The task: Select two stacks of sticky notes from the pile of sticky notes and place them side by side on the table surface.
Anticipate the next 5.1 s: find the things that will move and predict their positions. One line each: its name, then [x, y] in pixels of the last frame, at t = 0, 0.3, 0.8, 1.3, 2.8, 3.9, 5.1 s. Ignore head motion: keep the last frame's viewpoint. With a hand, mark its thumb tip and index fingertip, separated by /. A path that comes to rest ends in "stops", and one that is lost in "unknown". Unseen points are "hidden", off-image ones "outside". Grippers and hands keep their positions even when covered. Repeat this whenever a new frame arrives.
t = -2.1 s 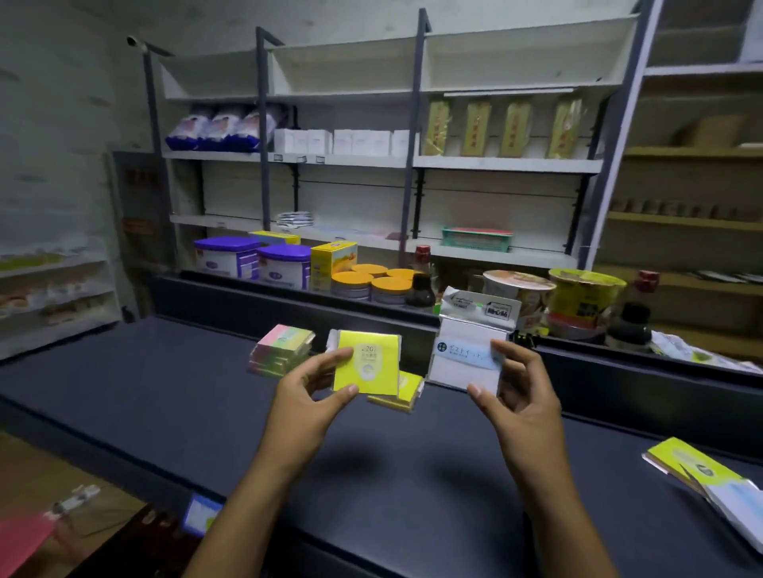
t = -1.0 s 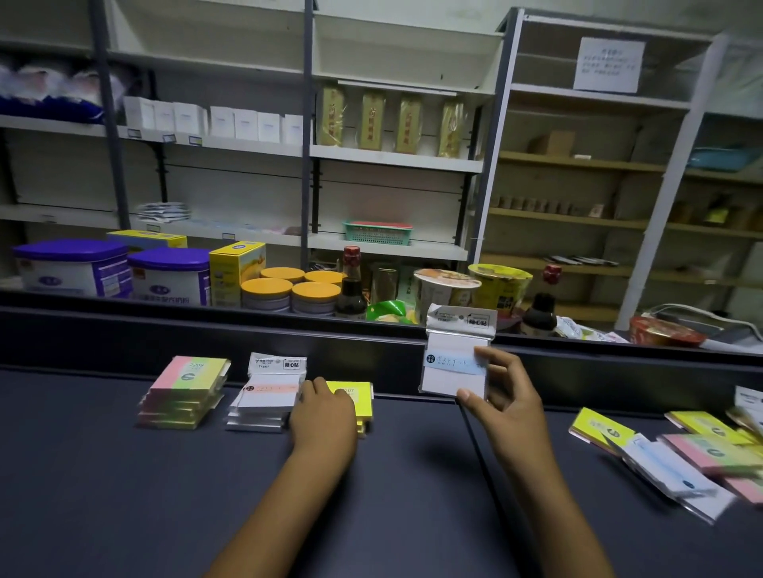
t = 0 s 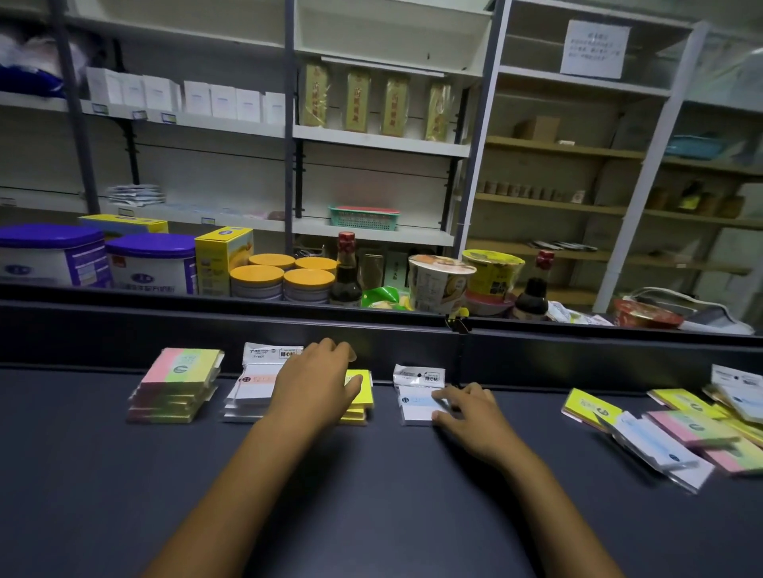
yellow sticky note pad: [682, 402] [682, 402] [682, 402] [682, 402] [687, 403] [720, 352] [732, 378]
white sticky note pack with blue band: [742, 394] [742, 394] [742, 394] [742, 394] [742, 394] [747, 403] outside
left hand: [361, 365]/[355, 345] [422, 380]/[411, 362] outside/[715, 476] outside [709, 410]/[671, 380] [732, 362]/[718, 348] [744, 392]/[728, 376]
right hand: [434, 409]/[431, 391] [489, 414]/[493, 385] outside outside outside outside outside

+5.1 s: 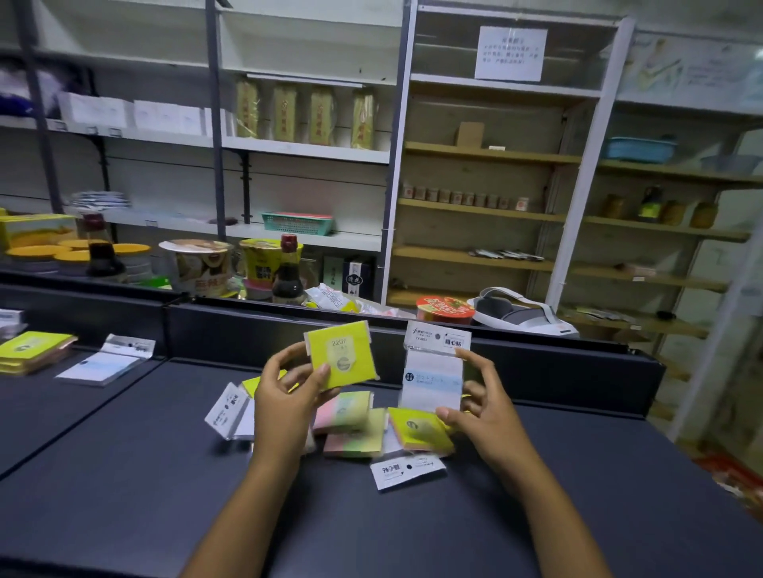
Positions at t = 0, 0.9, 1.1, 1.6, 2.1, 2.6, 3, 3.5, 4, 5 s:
yellow sticky note pad: [341, 354] outside outside outside outside outside outside [8, 321] [27, 342] [27, 341]
white sticky note pack with blue band: [433, 377] outside outside outside [46, 315] [103, 348] [101, 358] stops
left hand: [325, 365]/[308, 347] outside outside outside outside outside outside outside outside/[1, 330] [100, 421]/[125, 393]
right hand: [439, 414]/[454, 354] outside outside outside [24, 348]/[23, 307] [79, 364]/[97, 341] [77, 371]/[93, 356] [67, 339]/[100, 313] [69, 339]/[96, 322] [208, 458]/[252, 424]

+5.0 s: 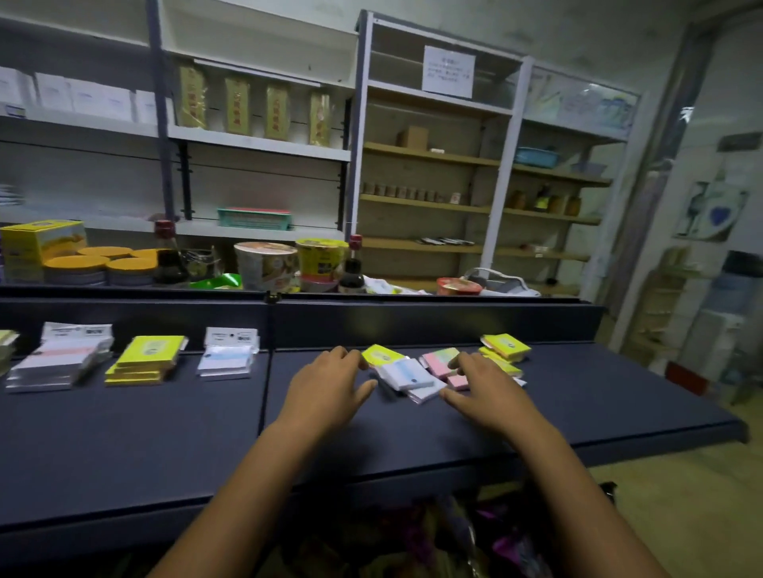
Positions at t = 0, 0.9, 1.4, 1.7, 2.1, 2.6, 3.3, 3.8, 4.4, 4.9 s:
white sticky note pack with blue band: [405, 374] [405, 374] [409, 373] [411, 370] [419, 329] [420, 334] [404, 333] [382, 353] [318, 357] [191, 378]
pink and green sticky note pad: [441, 362] [441, 362] [441, 362] [441, 362] [441, 362] [441, 362] [447, 355] [455, 342] [408, 345] [325, 355]
left hand: [376, 373]/[367, 357] [405, 364]/[386, 352] [417, 375]/[385, 360] [413, 375]/[389, 350] [416, 326]/[402, 308] [418, 318]/[411, 310] [394, 313]/[391, 313] [387, 353]/[369, 338] [321, 381]/[285, 335] [178, 408]/[172, 380]
right hand: [440, 386]/[449, 364] [477, 370]/[481, 354] [453, 351]/[453, 337] [454, 347]/[451, 334] [462, 336]/[461, 328] [460, 337]/[458, 332] [456, 368]/[456, 339] [462, 353]/[464, 320] [418, 363]/[427, 318] [336, 372]/[352, 318]

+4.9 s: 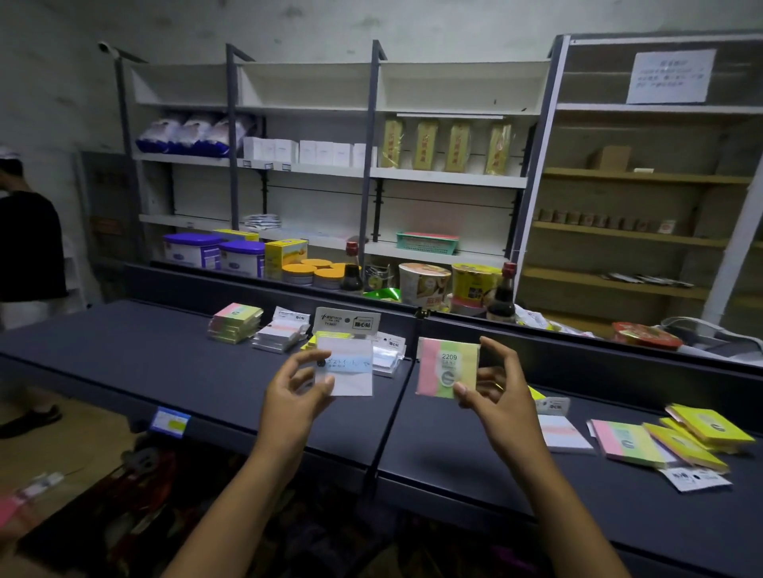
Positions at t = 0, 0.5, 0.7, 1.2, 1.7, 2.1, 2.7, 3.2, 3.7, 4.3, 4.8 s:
white sticky note pack with blue band: [345, 360] [360, 336] [373, 336] [386, 350] stops
pink and green sticky note pad: [448, 368] [434, 331] [439, 323] [450, 320] [436, 335] [400, 330] [303, 311] [234, 298] [244, 310] stops
left hand: [332, 378]/[331, 356] [350, 345]/[352, 323] [364, 342]/[366, 322] [371, 344]/[372, 336] [374, 343]/[376, 337] [335, 335]/[333, 326] [226, 319]/[220, 306] [169, 301]/[169, 290] [170, 294]/[172, 286] [210, 301]/[213, 295] [322, 339]/[325, 329]
right hand: [456, 386]/[479, 340] [440, 344]/[459, 308] [444, 335]/[463, 302] [451, 331]/[470, 299] [434, 345]/[456, 315] [398, 342]/[421, 311] [297, 321]/[312, 290] [222, 300]/[231, 285] [234, 306]/[242, 303] [258, 313]/[271, 306] [374, 357]/[402, 351]

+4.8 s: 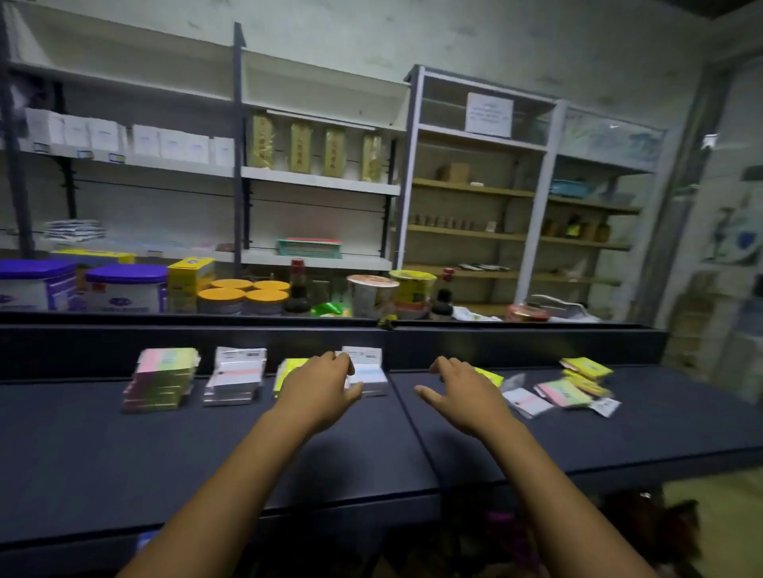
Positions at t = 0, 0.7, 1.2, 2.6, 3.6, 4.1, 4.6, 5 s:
yellow sticky note pad: [489, 377] [489, 377] [489, 377] [480, 356] [569, 347] [557, 348] [560, 358] [559, 405]
yellow sticky note pad: [587, 367] [587, 367] [587, 367] [587, 367] [593, 367] [597, 364] [609, 363] [625, 393]
left hand: [363, 377]/[352, 365] [541, 395]/[525, 385] [517, 361]/[506, 354] [486, 361]/[481, 341] [578, 349]/[573, 327] [564, 351]/[561, 327] [567, 364]/[558, 343] [569, 415]/[572, 405]
right hand: [417, 382]/[434, 369] [608, 411]/[620, 404] [573, 369]/[578, 362] [531, 350]/[529, 343] [603, 366]/[604, 359] [600, 374]/[611, 365] [615, 374]/[618, 364] [630, 413]/[631, 395]

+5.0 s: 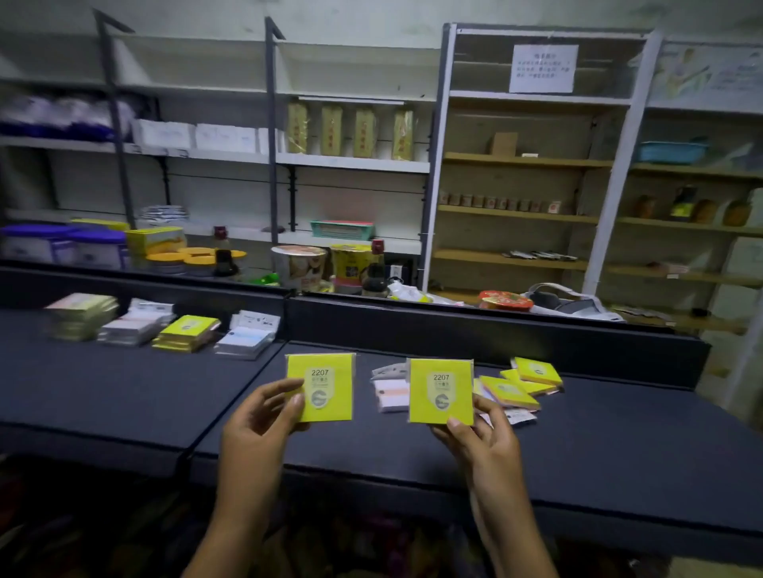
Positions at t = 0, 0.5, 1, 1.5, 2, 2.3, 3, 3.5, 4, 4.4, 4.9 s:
yellow sticky note pad: [320, 387] [17, 470] outside [45, 346] [80, 302] [88, 309] [157, 301] [210, 320] [214, 323] [198, 320] [198, 320]
yellow sticky note pad: [440, 391] [185, 460] [103, 387] [137, 320] [120, 285] [135, 306] [126, 309] hidden hidden hidden hidden
left hand: [300, 397]/[304, 385] outside outside [1, 373]/outside [25, 315]/[21, 283] [33, 322]/[25, 289] [104, 306]/[105, 282] [169, 316]/[174, 301] [169, 317]/[173, 308] [185, 309]/[188, 302] [283, 379]/[287, 366]
right hand: [450, 420]/[459, 397] [230, 485]/[255, 453] [154, 417]/[181, 386] [176, 355]/[199, 314] [163, 310]/[176, 285] [177, 325]/[188, 308] [203, 318]/[218, 298] [216, 313]/[236, 295] [221, 324]/[238, 310] [237, 331]/[260, 315] [353, 407]/[389, 388]

